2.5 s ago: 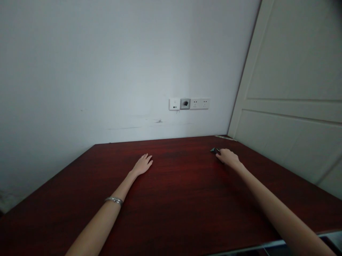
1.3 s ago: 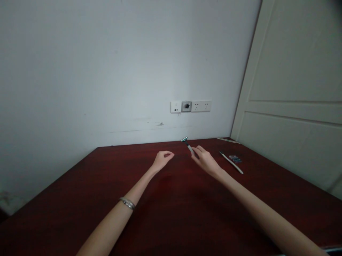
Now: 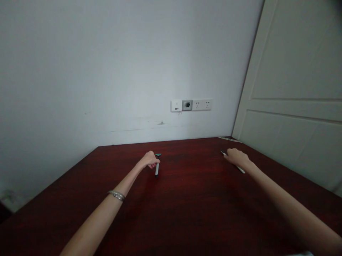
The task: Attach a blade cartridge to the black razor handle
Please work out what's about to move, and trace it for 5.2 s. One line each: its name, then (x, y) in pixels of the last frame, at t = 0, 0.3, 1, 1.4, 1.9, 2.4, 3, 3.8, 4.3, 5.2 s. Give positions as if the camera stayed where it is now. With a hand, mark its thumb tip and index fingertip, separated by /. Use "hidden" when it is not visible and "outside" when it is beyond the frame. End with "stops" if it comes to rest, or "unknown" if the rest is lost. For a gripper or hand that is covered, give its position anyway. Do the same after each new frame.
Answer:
white toothbrush: (234, 163) (229, 159) (219, 160) (181, 169) (169, 171) stops
clear pack of blade cartridges: (237, 158) (237, 158) (237, 158) (237, 158) (237, 158) (237, 158) (235, 157) (236, 157) (188, 160) (175, 162)
left hand: (160, 162)/(157, 165) (160, 167)/(158, 168) (161, 166)/(158, 169) (162, 165)/(158, 170) (162, 165)/(157, 169) (161, 163)/(157, 169) (147, 156)/(147, 160) (147, 157)/(147, 161) stops
right hand: (224, 155)/(227, 156) (228, 161)/(231, 160) (217, 162)/(218, 162) (182, 169)/(182, 172) (168, 172)/(169, 172) (169, 170)/(171, 171) (231, 158)/(237, 153) (234, 158)/(236, 155) (188, 163)/(188, 156) (173, 166)/(177, 157)

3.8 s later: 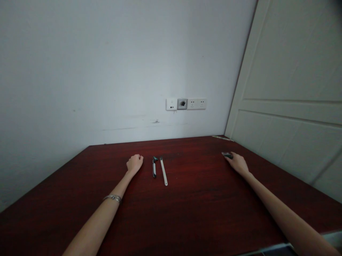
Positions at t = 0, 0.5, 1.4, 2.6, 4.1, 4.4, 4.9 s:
black and silver razor handle: (154, 169) (154, 169) (154, 169) (154, 169) (154, 169) (154, 169) (155, 160)
clear pack of blade cartridges: (228, 155) (181, 158) (169, 161) stops
black and green blade cartridge: (156, 159) (156, 159) (156, 159) (156, 159) (155, 159) (155, 159) (157, 147)
left hand: (141, 156)/(140, 161) (141, 157)/(141, 161) (141, 158)/(141, 161) (142, 159)/(141, 162) (156, 165)/(151, 167) (154, 165)/(152, 166) (156, 155)/(152, 160)
right hand: (225, 156)/(228, 153) (182, 161)/(182, 155) (167, 164)/(171, 156) (187, 156)/(185, 154) (187, 157)/(184, 155) (187, 157)/(184, 155) (187, 155)/(184, 151)

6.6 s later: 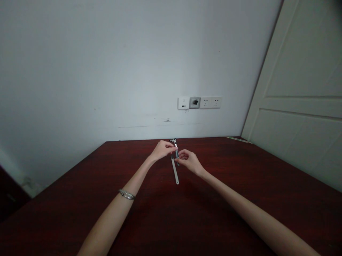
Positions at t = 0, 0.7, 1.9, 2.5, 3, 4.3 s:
black and silver razor handle: (177, 151) (178, 153) (180, 165) stops
black and green blade cartridge: (173, 139) (176, 140) (176, 151) (174, 153) stops
left hand: (178, 148)/(176, 152) (179, 149)/(176, 155) (172, 141)/(183, 146) (174, 144)/(186, 149) (174, 144)/(186, 150) (177, 151)/(184, 148)
right hand: (176, 160)/(178, 156) (177, 154)/(176, 155) (178, 152)/(177, 163) (176, 155)/(176, 165) stops

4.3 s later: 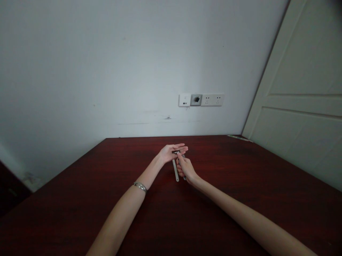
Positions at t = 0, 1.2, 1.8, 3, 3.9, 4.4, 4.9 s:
black and silver razor handle: (180, 163) (183, 160) (184, 153) (173, 143) (171, 141) stops
white toothbrush: (175, 169) (175, 169) (175, 169) (175, 169) (181, 152) (192, 128) (186, 133)
black and green blade cartridge: (176, 151) (163, 161) stops
left hand: (178, 149)/(185, 145) (161, 145)/(167, 150) (165, 147)/(166, 148) (177, 148)/(178, 146) (175, 146)/(174, 144) (173, 145)/(173, 142) (172, 147)/(172, 144)
right hand: (176, 153)/(179, 163) (182, 149)/(180, 159) (183, 148)/(181, 148) (177, 161)/(176, 159) (183, 157)/(182, 146) (196, 134)/(189, 127) (198, 138)/(185, 131)

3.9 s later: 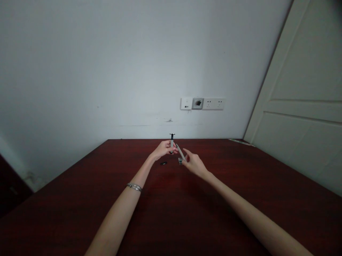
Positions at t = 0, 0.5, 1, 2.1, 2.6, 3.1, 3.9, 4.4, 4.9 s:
white toothbrush: (182, 155) (193, 132) (187, 136) (184, 138) (184, 138) (184, 140) (186, 138) (188, 133) (183, 138)
right hand: (183, 160)/(183, 149) (197, 138)/(191, 131) (199, 142)/(186, 134) (197, 144)/(184, 138) (194, 144)/(183, 138) (193, 144)/(183, 139) (195, 143)/(185, 138) (194, 141)/(187, 133) (191, 143)/(183, 136)

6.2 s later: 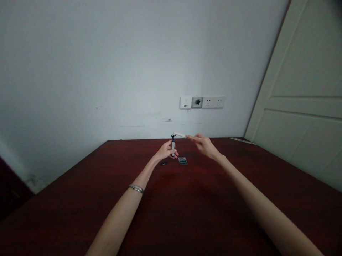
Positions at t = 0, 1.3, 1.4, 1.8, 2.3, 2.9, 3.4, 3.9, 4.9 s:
white toothbrush: (187, 137) (188, 134) (189, 134) (190, 137) (186, 140) (184, 150) (180, 154) (181, 152) (179, 155)
right hand: (194, 141)/(186, 135) (192, 139)/(188, 133) (192, 138)/(188, 133) (191, 138)/(189, 142) (185, 142)/(186, 145) (181, 146)/(180, 149) (178, 150)/(177, 153) stops

